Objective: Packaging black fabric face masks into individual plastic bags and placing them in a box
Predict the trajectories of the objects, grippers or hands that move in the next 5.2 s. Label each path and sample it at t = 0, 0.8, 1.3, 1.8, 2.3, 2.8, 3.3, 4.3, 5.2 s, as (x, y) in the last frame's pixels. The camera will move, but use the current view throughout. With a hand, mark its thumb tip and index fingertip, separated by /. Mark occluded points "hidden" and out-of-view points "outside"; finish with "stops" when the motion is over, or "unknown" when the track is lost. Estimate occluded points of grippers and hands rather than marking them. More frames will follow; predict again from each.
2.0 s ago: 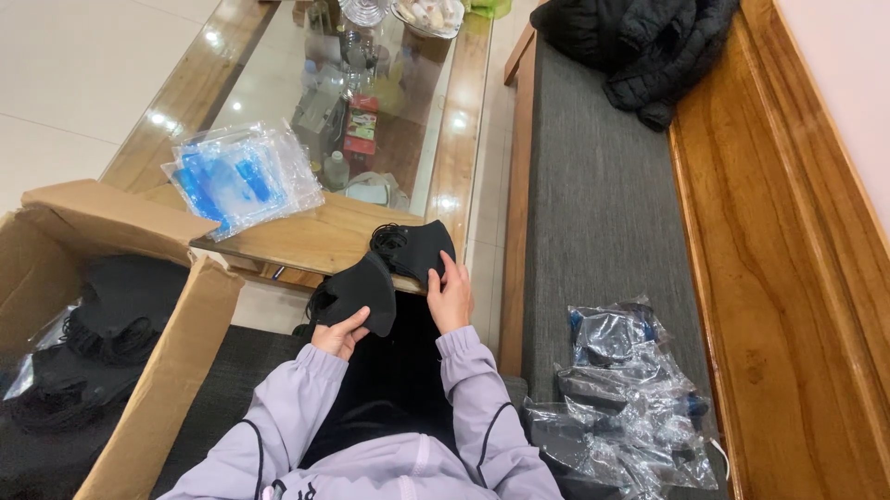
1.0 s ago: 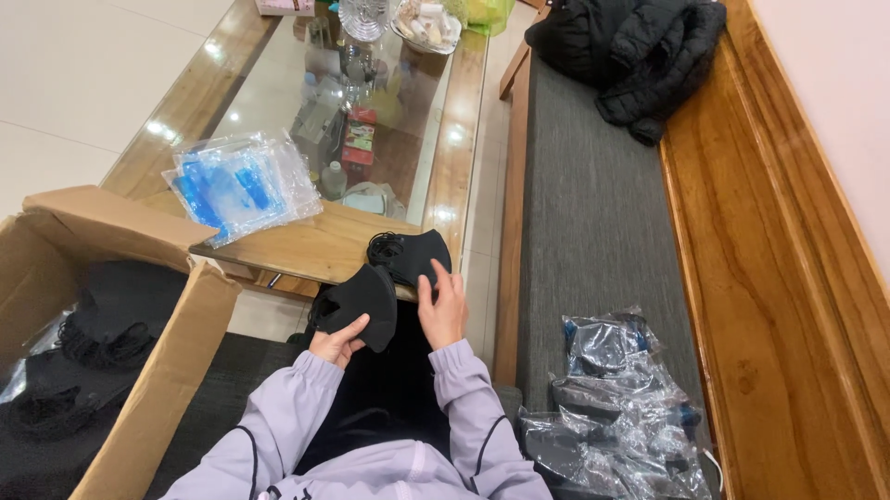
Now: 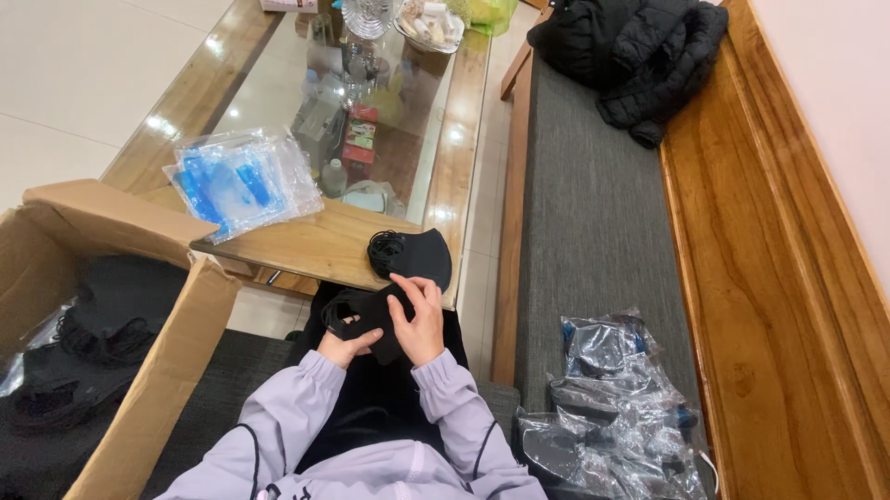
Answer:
small bunch of black face masks: (364, 317) (348, 296) (348, 300) (350, 301) (354, 302) (357, 304) (360, 305) (353, 310) (343, 298)
black fabric face mask: hidden (346, 302) (416, 252) (419, 257) (417, 258) (416, 258) (418, 259) (418, 259) hidden
black fabric face mask: hidden hidden hidden hidden hidden hidden hidden (355, 309) (416, 257)
left hand: (387, 331)/(375, 319) (366, 313)/(353, 300) (362, 316)/(343, 298) (363, 318)/(346, 299) (366, 319)/(349, 298) (368, 317)/(351, 297) (373, 318)/(355, 296) (374, 319)/(365, 309) (363, 316)/(353, 313)
right hand: (390, 298)/(390, 275) (378, 312)/(375, 303) (428, 273)/(434, 266) (431, 279)/(451, 260) (429, 279)/(440, 261) (430, 279)/(442, 262) (377, 305)/(392, 273) (382, 303)/(381, 293) (432, 278)/(437, 270)

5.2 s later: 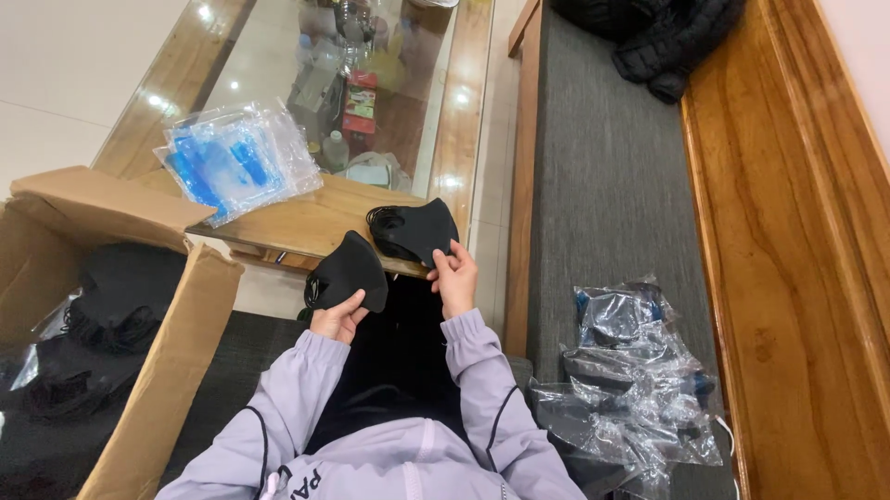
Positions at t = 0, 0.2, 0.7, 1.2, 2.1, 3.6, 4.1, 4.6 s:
small bunch of black face masks: (348, 275) (348, 275) (357, 278) (362, 283) (364, 295) (355, 282) stops
black fabric face mask: hidden hidden hidden hidden (367, 293) (420, 234) stops
left hand: (368, 293)/(359, 290) (370, 293)/(358, 292) (372, 298)/(358, 283) (377, 302)/(362, 285) (388, 306)/(377, 294) (370, 302)/(354, 281) stops
right hand: (437, 252)/(443, 243) (441, 252)/(451, 240) (441, 256)/(448, 238) (437, 260)/(447, 240) (394, 276)/(393, 263) (441, 250)/(454, 237) (428, 255)/(439, 238) (428, 256)/(439, 238)

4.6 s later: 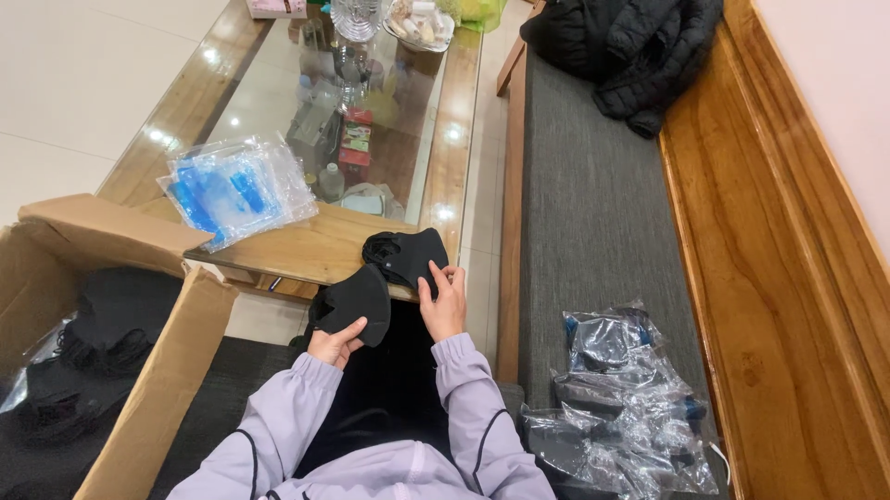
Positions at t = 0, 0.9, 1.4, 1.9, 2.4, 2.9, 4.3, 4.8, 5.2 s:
black fabric face mask: hidden hidden hidden hidden hidden (353, 304) (413, 259) stops
left hand: (365, 322)/(354, 306) (363, 325)/(351, 307) (362, 325)/(350, 306) (367, 319)/(354, 299) (384, 330)/(378, 318) (370, 318)/(360, 306) (365, 321)/(357, 307) (368, 320)/(359, 309) (378, 323)/(369, 314)

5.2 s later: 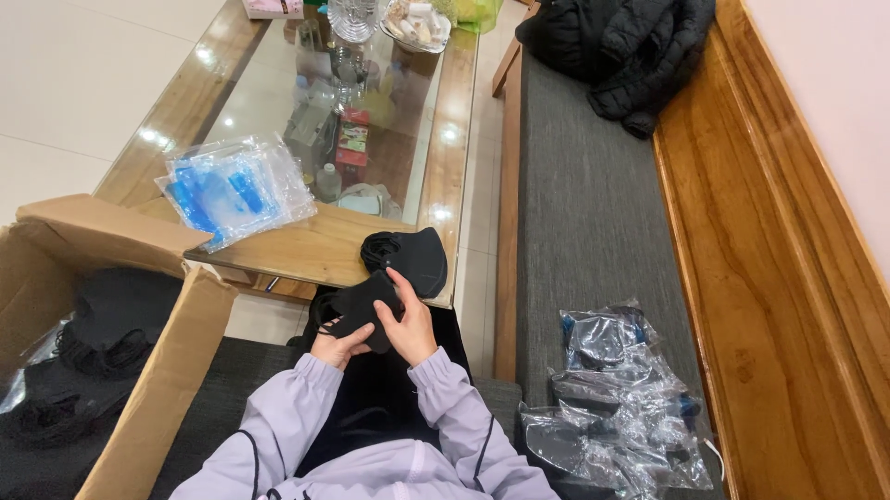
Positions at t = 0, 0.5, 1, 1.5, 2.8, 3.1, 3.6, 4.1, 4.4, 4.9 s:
black fabric face mask: hidden hidden (351, 304) (352, 310) (414, 258) stops
right hand: (379, 306)/(388, 268) (389, 296)/(383, 288) (371, 310)/(374, 297) (385, 304)/(373, 299) (428, 278)/(440, 260) (429, 277)/(443, 259) (377, 307)/(381, 275) (383, 298)/(379, 277) (383, 296)/(382, 276) (374, 304)/(371, 296)

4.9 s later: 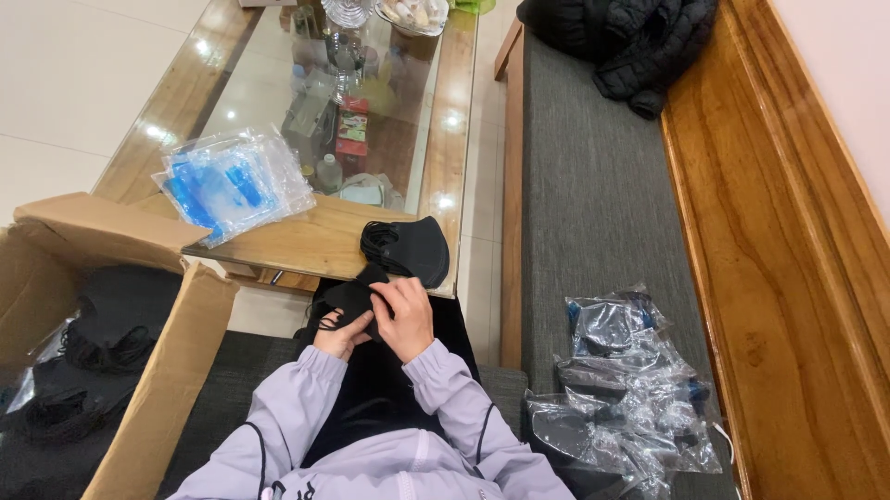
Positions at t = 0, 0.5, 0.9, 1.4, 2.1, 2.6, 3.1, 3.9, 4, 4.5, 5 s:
small bunch of black face masks: (353, 299) (345, 289) (343, 290) (344, 291) (347, 289) (349, 290) (356, 293) (347, 287) (345, 294) (392, 234) (412, 247)
black fabric face mask: (353, 301) (345, 299) (412, 242) (413, 245) (415, 244) (413, 246) (413, 247) (414, 249) (414, 249) hidden hidden
right hand: (374, 294)/(370, 286) (379, 296)/(371, 289) (429, 264)/(431, 258) (436, 264)/(443, 253) (437, 264)/(452, 249) (427, 266)/(437, 249) (426, 265)/(436, 249) (369, 308)/(367, 298) (370, 307)/(369, 298) (414, 255)/(422, 244) (435, 261)/(449, 246)

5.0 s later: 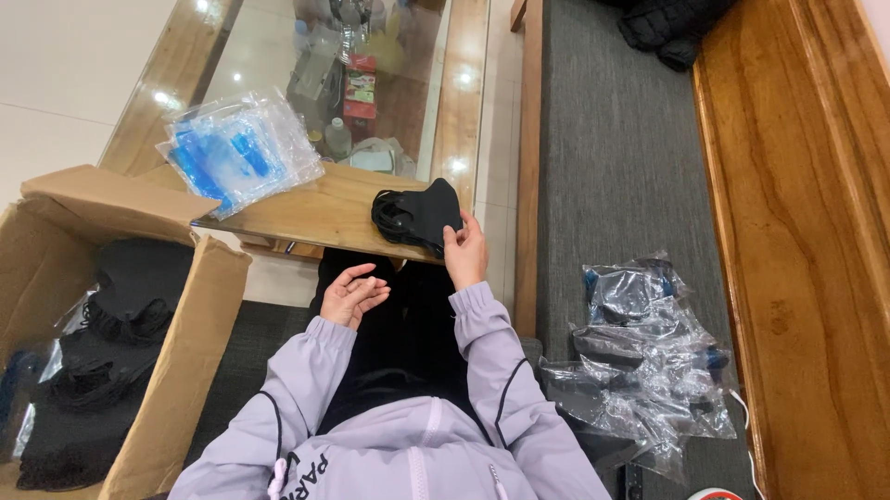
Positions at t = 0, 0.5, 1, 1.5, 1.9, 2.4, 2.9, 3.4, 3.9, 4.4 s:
left hand: (375, 280)/(372, 266) (384, 285)/(384, 271) (392, 276)/(392, 268) (410, 227)/(410, 199) (419, 233)/(414, 189) (416, 236)/(422, 203) (423, 239)/(429, 204) (420, 239)/(433, 205) (425, 248)/(434, 208) (420, 231)/(380, 196)
right hand: (447, 228)/(461, 212) (448, 230)/(464, 214) (437, 232)/(467, 210) (433, 238)/(462, 217) (430, 243)/(455, 224) (424, 238)/(442, 201) (437, 239)/(443, 208) (437, 239)/(446, 204) (437, 240)/(442, 213) (429, 241)/(433, 225)

